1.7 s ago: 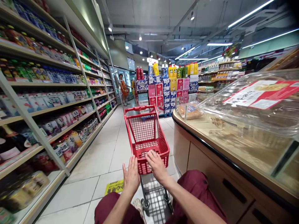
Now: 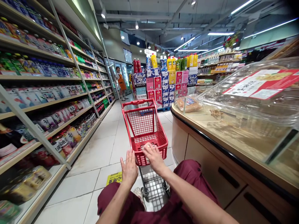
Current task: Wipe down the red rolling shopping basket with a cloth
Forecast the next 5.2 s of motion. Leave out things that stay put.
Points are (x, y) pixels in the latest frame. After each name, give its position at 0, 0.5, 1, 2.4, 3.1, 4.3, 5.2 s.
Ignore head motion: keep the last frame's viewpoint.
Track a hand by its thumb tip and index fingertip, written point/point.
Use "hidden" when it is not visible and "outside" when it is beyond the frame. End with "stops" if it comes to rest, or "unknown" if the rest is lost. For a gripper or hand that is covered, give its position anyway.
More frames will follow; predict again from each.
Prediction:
small white cloth: (143, 149) (161, 147) (135, 157) (165, 142) (164, 141) (151, 145) (147, 149)
left hand: (132, 166)/(134, 151) (133, 166)/(134, 152) (130, 168)/(131, 153) (142, 164)/(145, 150) (135, 163)/(137, 149) (134, 164)/(138, 150) (134, 166)/(138, 151)
right hand: (154, 153)/(146, 148) (160, 149)/(153, 142) (140, 155)/(135, 150) (165, 147)/(158, 140) (162, 148)/(156, 141) (157, 151)/(150, 145) (156, 153)/(149, 146)

